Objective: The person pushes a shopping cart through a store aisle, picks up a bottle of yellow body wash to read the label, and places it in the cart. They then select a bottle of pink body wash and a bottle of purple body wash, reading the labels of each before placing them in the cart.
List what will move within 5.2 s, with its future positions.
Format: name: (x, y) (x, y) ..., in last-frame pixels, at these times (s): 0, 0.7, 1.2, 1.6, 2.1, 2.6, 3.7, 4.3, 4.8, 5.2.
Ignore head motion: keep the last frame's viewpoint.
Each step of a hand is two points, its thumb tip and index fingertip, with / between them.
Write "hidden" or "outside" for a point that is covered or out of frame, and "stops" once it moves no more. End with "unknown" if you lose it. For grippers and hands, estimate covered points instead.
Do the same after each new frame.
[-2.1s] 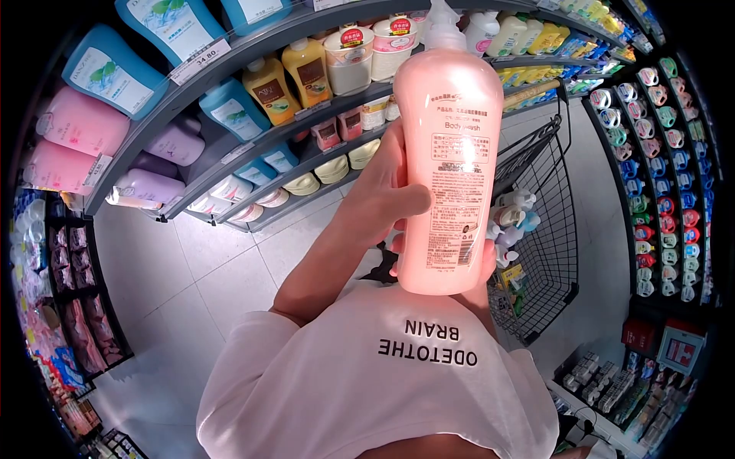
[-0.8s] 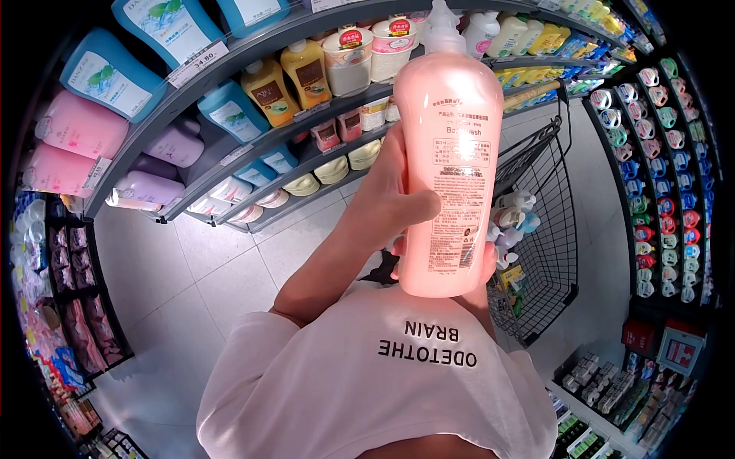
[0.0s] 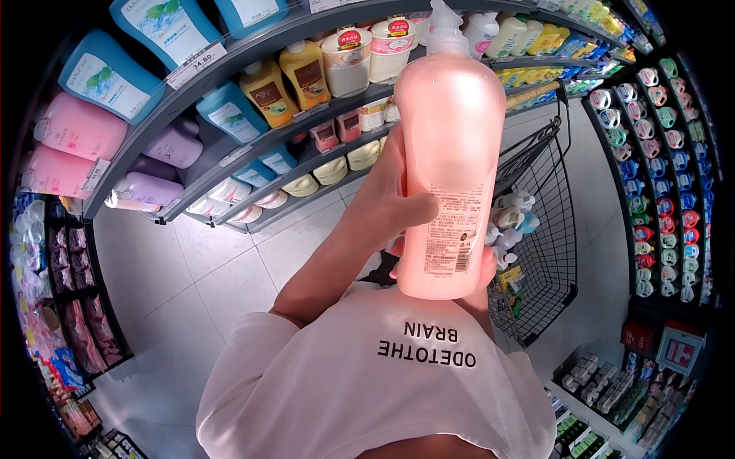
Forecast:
left hand: (446, 204)/(436, 126) (447, 207)/(436, 127) (449, 203)/(435, 127) (446, 199)/(438, 130) (440, 199)/(440, 130) (448, 195)/(438, 125) (443, 195)/(433, 127) (435, 193)/(427, 125) (430, 193)/(435, 135) (438, 196)/(433, 132)

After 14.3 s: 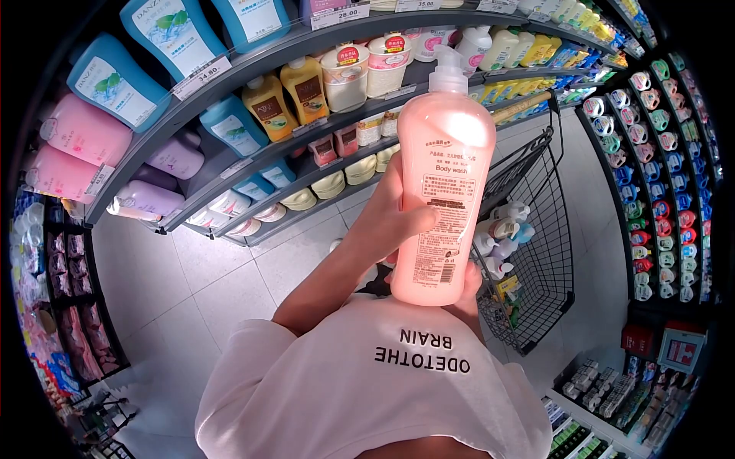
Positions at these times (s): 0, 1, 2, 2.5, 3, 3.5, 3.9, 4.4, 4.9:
left hand: (431, 215)/(429, 151) (433, 170)/(427, 153) (436, 178)/(436, 155) (443, 182)/(443, 161) (453, 192)/(438, 162) (459, 207)/(445, 163) (453, 209)/(449, 165) (439, 204)/(435, 162) (433, 206)/(437, 163)
right hand: (469, 263)/(420, 230) (482, 256)/(414, 227) (484, 254)/(415, 228) stops

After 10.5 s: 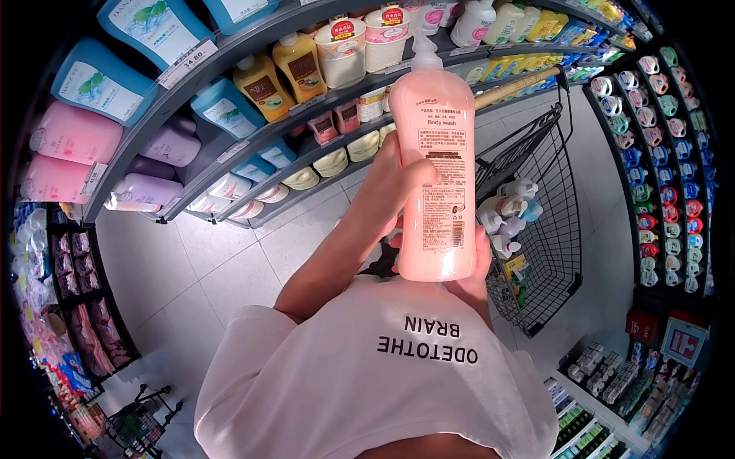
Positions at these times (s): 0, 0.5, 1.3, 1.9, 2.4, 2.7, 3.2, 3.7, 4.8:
pink body wash pump bottle: (436, 169) (437, 169) (437, 172) (481, 199) (532, 239) (552, 259) (558, 263) stops
left hand: (437, 171)/(439, 138) (434, 171)/(441, 137) (439, 177)/(447, 143) (480, 205)/(483, 167) (538, 247)/(544, 217) (560, 268)/(566, 241) (565, 270)/(570, 248) stops
right hand: (493, 223)/(416, 204) (492, 222)/(417, 203) (489, 227)/(423, 209) (522, 254)/(456, 228) (554, 287)/(506, 257) (565, 301)/(524, 271) (568, 305)/(530, 275) (569, 311)/(532, 278) (561, 311)/(527, 277)

